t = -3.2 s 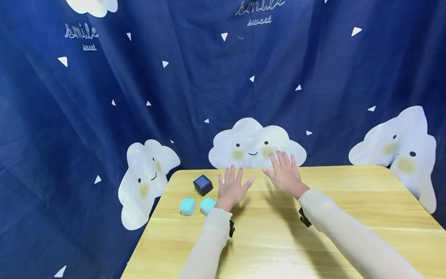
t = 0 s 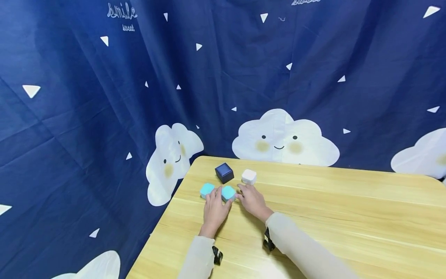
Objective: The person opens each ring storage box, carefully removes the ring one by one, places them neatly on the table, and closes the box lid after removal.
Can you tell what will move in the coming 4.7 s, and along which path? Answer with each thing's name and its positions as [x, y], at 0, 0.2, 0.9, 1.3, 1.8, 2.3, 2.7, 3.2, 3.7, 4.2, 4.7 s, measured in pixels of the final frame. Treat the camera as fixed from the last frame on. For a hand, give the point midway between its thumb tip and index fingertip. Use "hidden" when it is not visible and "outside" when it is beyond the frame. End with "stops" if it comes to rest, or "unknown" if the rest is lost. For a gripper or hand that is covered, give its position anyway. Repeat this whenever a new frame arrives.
turquoise ring box: [229, 194] [228, 193] [231, 193] [234, 194] [238, 195] [244, 195] [251, 194] stops
left hand: [225, 193] [225, 194] [227, 194] [230, 194] [235, 194] [241, 194] [247, 194] stops
right hand: [235, 192] [234, 193] [235, 196] [237, 195] [240, 193] [245, 193] [251, 194] [256, 194] [255, 194] [252, 194] [252, 194]

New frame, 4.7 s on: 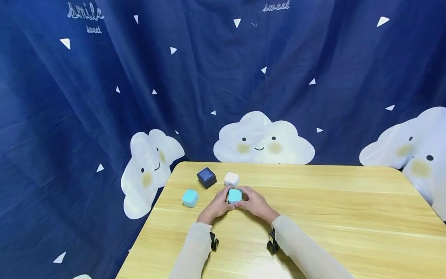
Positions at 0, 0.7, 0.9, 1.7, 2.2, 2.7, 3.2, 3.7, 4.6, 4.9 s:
right hand: [235, 196] [234, 194] [235, 194] [235, 191] [237, 187] [236, 187] [244, 185] [240, 195] [232, 199] [233, 200]

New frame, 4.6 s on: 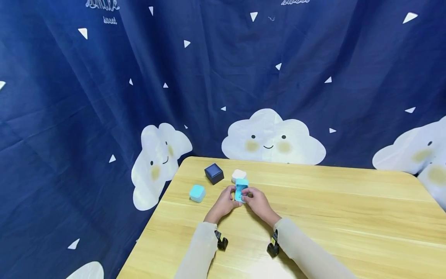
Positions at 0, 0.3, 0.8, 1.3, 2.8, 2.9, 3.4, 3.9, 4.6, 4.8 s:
small silver ring: [242, 197] [242, 196] [242, 196] [242, 195] [244, 198] [245, 198] [244, 204] [241, 213] stops
right hand: [240, 197] [241, 198] [241, 197] [242, 197] [244, 199] [244, 200] [243, 207] [240, 214] stops

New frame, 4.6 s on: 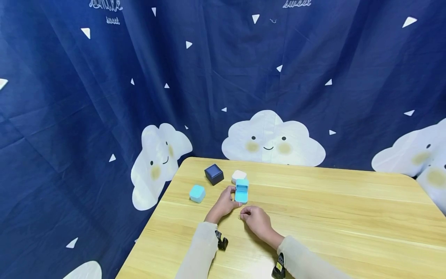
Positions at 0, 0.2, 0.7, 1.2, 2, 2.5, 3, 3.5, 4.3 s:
right hand: [239, 217] [239, 217] [241, 210] [245, 195] [246, 183] [244, 183] [243, 184] [243, 185] [242, 188]

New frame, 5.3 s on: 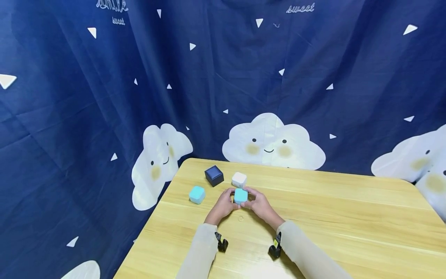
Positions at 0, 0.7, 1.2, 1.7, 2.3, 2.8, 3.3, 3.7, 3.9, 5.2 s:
white ring box: [239, 180] [239, 180] [239, 180] [239, 180] [239, 180] [238, 179] [239, 179] [240, 180] [241, 180] [254, 182]
left hand: [238, 199] [239, 199] [237, 198] [229, 189] [231, 180] [236, 177] [237, 178] [236, 179] [237, 180] [251, 184]
right hand: [241, 196] [242, 197] [242, 196] [247, 185] [246, 181] [243, 181] [240, 180] [241, 180] [242, 180] [255, 184]

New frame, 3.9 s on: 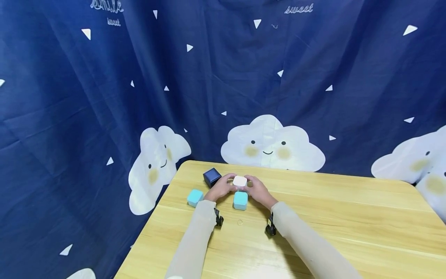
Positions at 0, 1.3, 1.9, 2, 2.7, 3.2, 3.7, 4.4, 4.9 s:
white ring box: [240, 183] [253, 185] [261, 188] [264, 189] [271, 196] [272, 201] stops
left hand: [236, 182] [250, 186] [258, 189] [261, 191] [267, 199] [268, 203] [269, 203] [272, 200] [274, 206]
right hand: [241, 183] [255, 186] [263, 190] [265, 190] [273, 198] [275, 202] [275, 205] [279, 200] [276, 204]

